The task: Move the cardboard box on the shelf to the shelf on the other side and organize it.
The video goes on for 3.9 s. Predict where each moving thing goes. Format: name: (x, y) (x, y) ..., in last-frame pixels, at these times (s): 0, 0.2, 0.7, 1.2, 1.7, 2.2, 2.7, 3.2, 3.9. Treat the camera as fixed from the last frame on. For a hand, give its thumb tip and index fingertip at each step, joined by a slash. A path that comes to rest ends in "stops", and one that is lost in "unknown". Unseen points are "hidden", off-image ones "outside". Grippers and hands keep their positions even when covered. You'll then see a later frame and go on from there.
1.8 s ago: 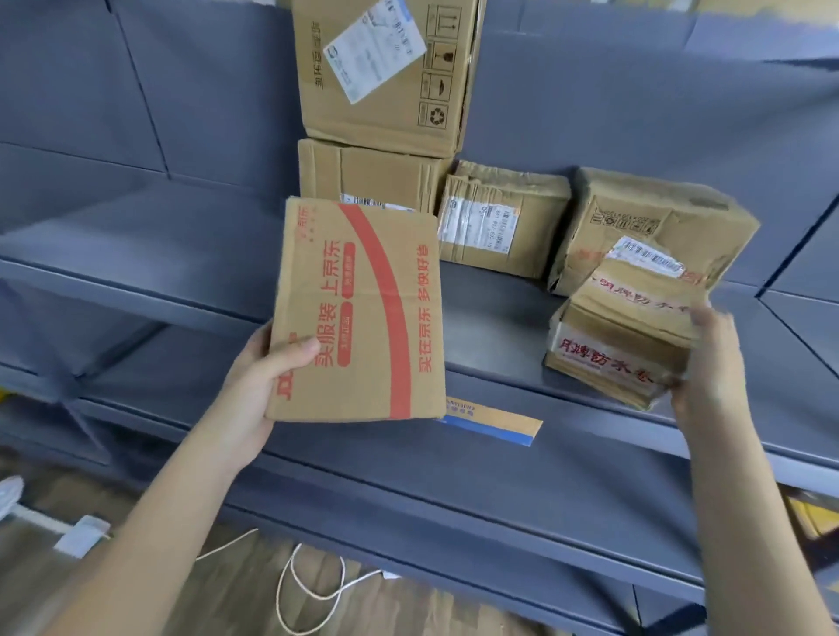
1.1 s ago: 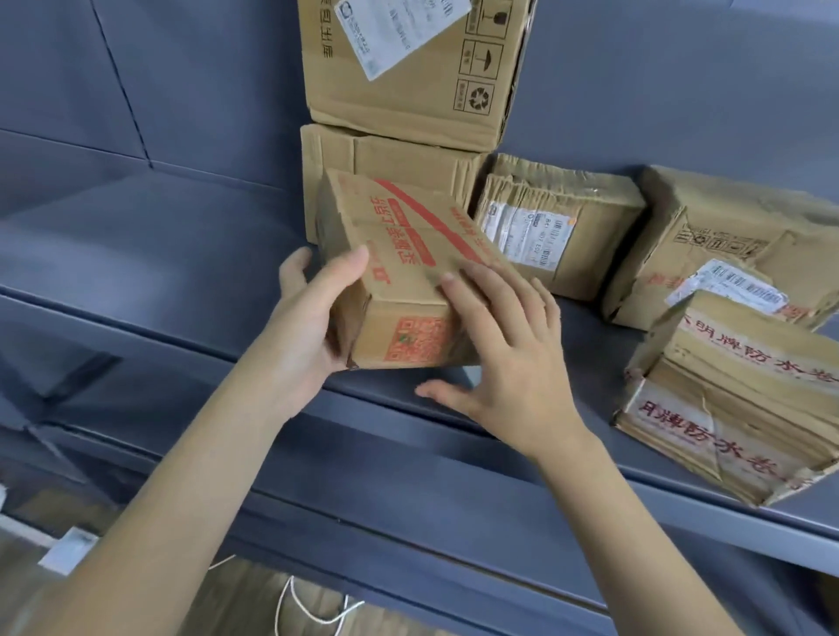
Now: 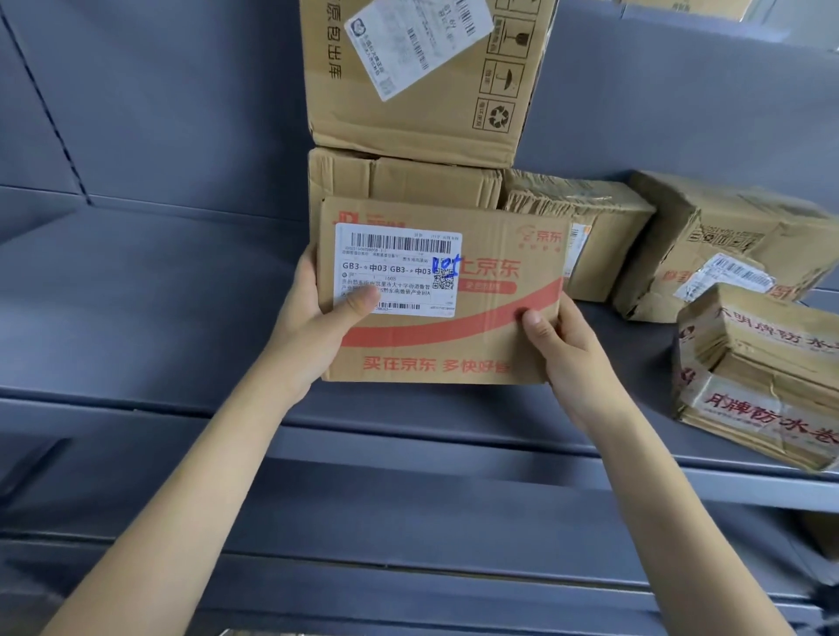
cardboard box with red stripe and JD print: (443, 291) (411, 274) (395, 248) (391, 245) (371, 241) stops
worn cardboard box with red-lettered white tape: (758, 376) (758, 376) (758, 376) (758, 376) (758, 376) (754, 367) (641, 299) (582, 307) (609, 296)
left hand: (383, 287)/(348, 234) (351, 284)/(319, 225) (342, 252)/(310, 198) (344, 243)/(266, 179) (496, 262)/(516, 226) (717, 404)/(688, 332) (613, 298)/(566, 248) (579, 323)/(514, 224) (583, 254)/(547, 199)
right hand: (518, 309)/(509, 285) (488, 312)/(491, 279) (450, 278)/(479, 223) (449, 284)/(508, 232) (625, 285)/(662, 233) (829, 372)/(798, 379) (743, 350)/(717, 305) (675, 316)/(657, 259) (645, 320)/(639, 303)

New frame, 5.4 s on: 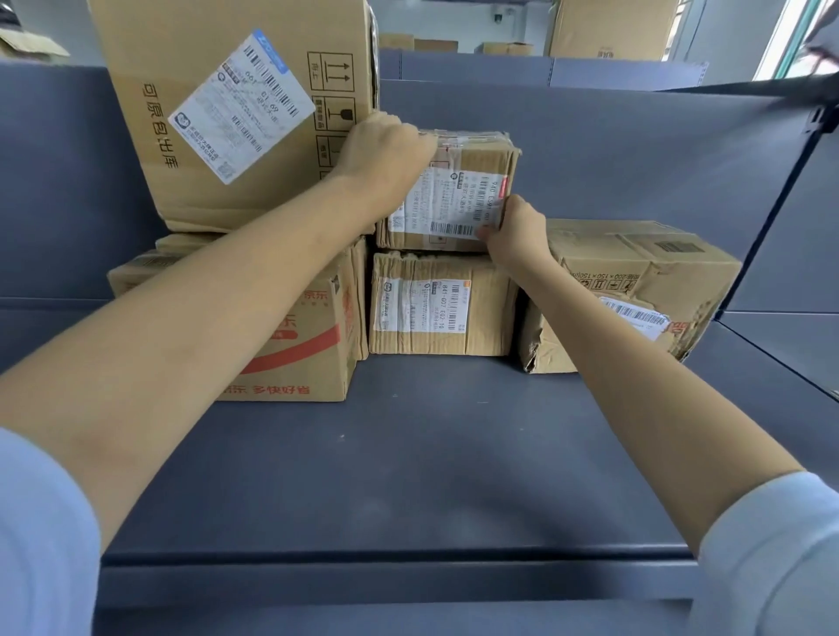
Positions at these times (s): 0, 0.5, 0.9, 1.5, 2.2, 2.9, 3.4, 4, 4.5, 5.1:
worn cardboard box with red-lettered white tape: (448, 191) (452, 189) (460, 193) (426, 194) hidden hidden hidden hidden hidden hidden
left hand: (386, 151)/(404, 150) (413, 167)/(428, 120) (441, 182)/(457, 108) (552, 369)/(571, 299) outside outside outside outside outside outside
right hand: (485, 226)/(497, 212) (477, 229)/(538, 181) (486, 237)/(565, 183) (613, 405)/(678, 348) outside outside outside outside outside outside

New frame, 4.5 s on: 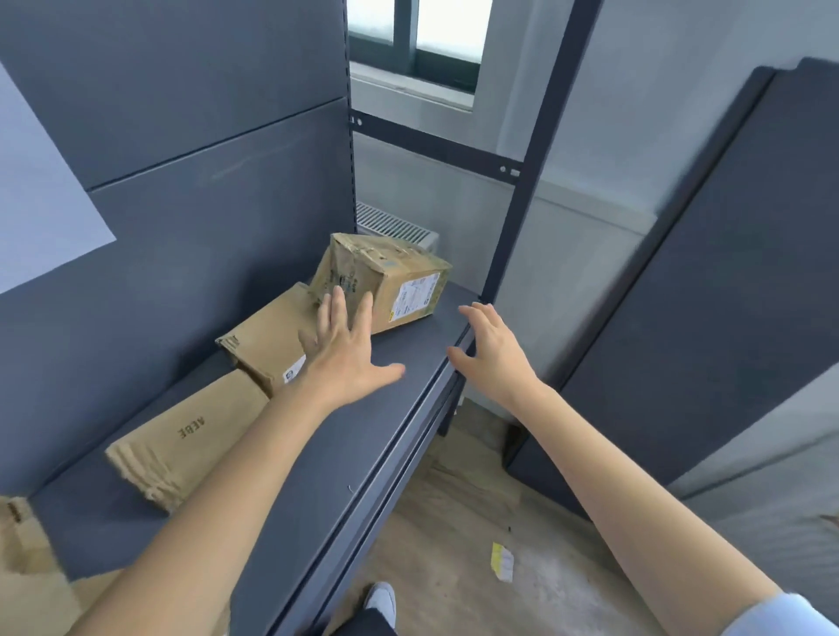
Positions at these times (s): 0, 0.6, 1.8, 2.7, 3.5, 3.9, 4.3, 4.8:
long cardboard box with green icons: (384, 279) (390, 274) (301, 416) (181, 444) (209, 472) (198, 513) (195, 556) outside
small plain cardboard box with white and yellow label: (273, 338) (273, 338) (273, 338) (273, 338) (302, 365) (311, 368) (304, 383) (290, 498)
left hand: (402, 363)/(363, 287) (390, 305)/(329, 235) (96, 475)/(151, 449) (250, 465)/(164, 476) (252, 494)/(167, 522) (227, 549)/(184, 551) (221, 618)/(159, 607) outside
right hand: (452, 346)/(460, 307) (439, 288)/(462, 269) (391, 334)/(338, 362) (322, 416)/(271, 390) (328, 380)/(311, 335) (328, 384)/(305, 327) (356, 372)/(318, 396) (356, 493)/(300, 494)

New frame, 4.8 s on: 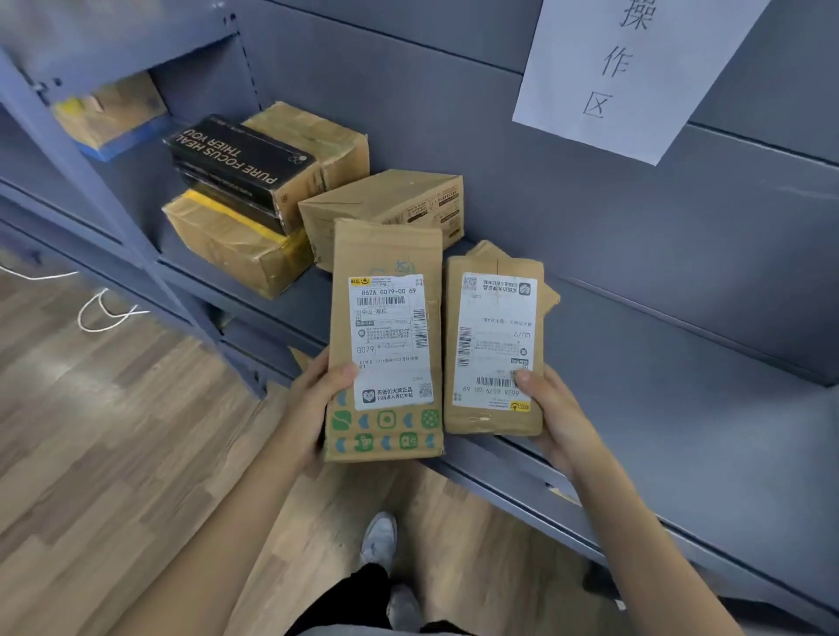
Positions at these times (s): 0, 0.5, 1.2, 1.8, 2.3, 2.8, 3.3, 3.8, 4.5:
long cardboard box with green icons: (385, 341) (161, 420) outside outside outside outside outside outside outside
small plain cardboard box with white and yellow label: (494, 345) (275, 385) outside outside outside outside outside outside outside
left hand: (366, 373)/(363, 347) (130, 472)/(135, 450) outside outside outside outside outside outside outside
right hand: (511, 379)/(496, 361) (286, 427)/(307, 390) outside outside outside outside outside outside outside

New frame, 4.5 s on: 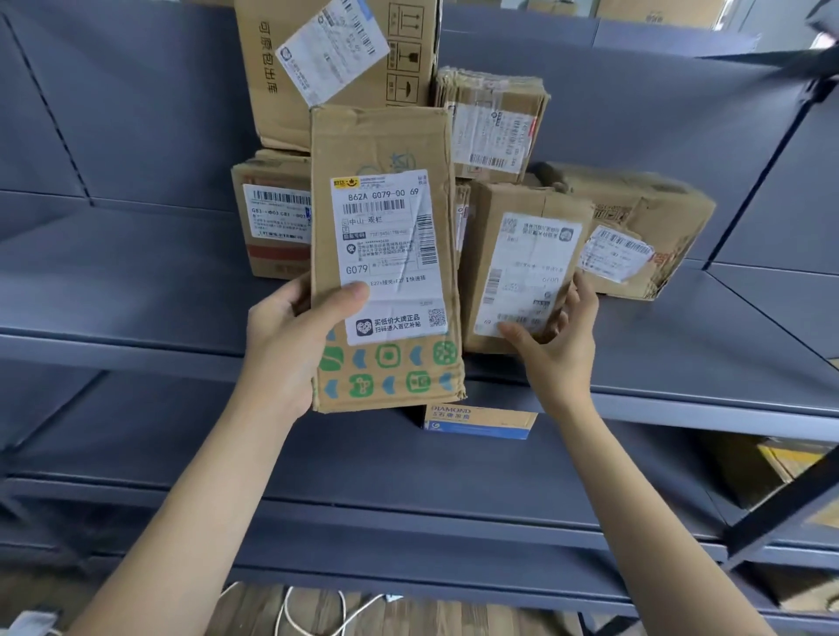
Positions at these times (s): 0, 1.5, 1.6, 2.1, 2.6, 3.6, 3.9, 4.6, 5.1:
long cardboard box with green icons: (387, 260) (423, 347) (429, 368) (463, 469) (590, 457) outside (796, 179) (668, 137) (630, 138)
left hand: (364, 287)/(357, 268) (390, 402)/(350, 330) (363, 365)/(328, 303) (333, 395)/(383, 324) (425, 413)/(463, 349) (816, 274)/(738, 184) (747, 183)/(686, 89) (668, 147)/(585, 70) (620, 153)/(567, 89)
right hand: (503, 325)/(566, 271) (474, 440)/(473, 335) (499, 455)/(484, 346) (567, 528)/(509, 407) (752, 605)/(721, 541) outside outside (734, 153)/(749, 133) (686, 150)/(708, 122)

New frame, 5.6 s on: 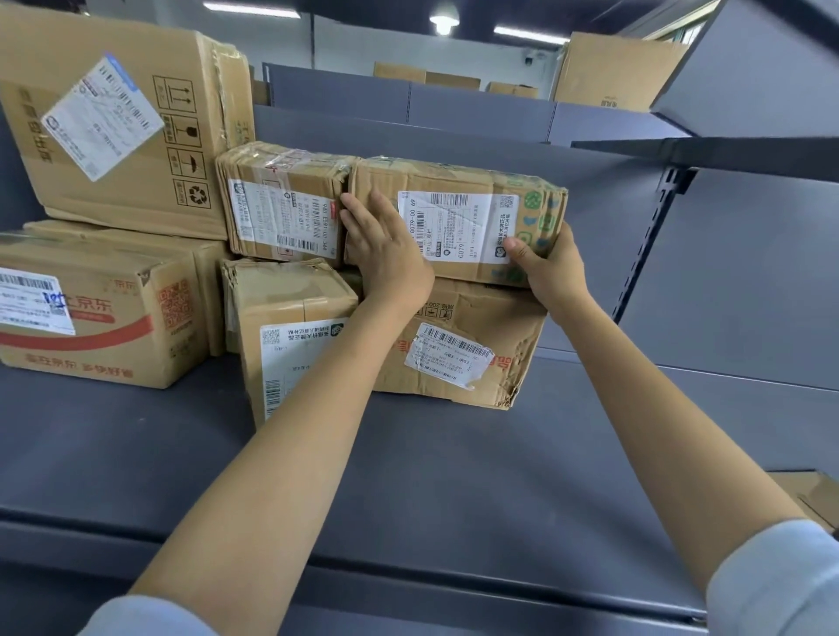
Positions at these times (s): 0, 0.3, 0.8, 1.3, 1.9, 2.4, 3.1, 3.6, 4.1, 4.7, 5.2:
small plain cardboard box with white and yellow label: (291, 334) (291, 334) (289, 361) (254, 374) (237, 386) (229, 311) (127, 210) (162, 208) (193, 206) (193, 206) hidden
left hand: (412, 255)/(365, 191) (441, 259)/(426, 192) (350, 352)/(323, 275) (180, 364)/(152, 326) (157, 401)/(125, 360) (82, 319)/(56, 272) outside outside (10, 280)/outside (214, 520)/(252, 393) outside
right hand: (503, 237)/(533, 224) (518, 247)/(590, 226) (363, 368)/(369, 378) (304, 387)/(352, 334) (252, 395)/(267, 365) (187, 322)/(230, 288) (89, 213)/(142, 185) (60, 201)/(154, 177) (106, 249)/(182, 219) (317, 608)/(465, 570) unknown

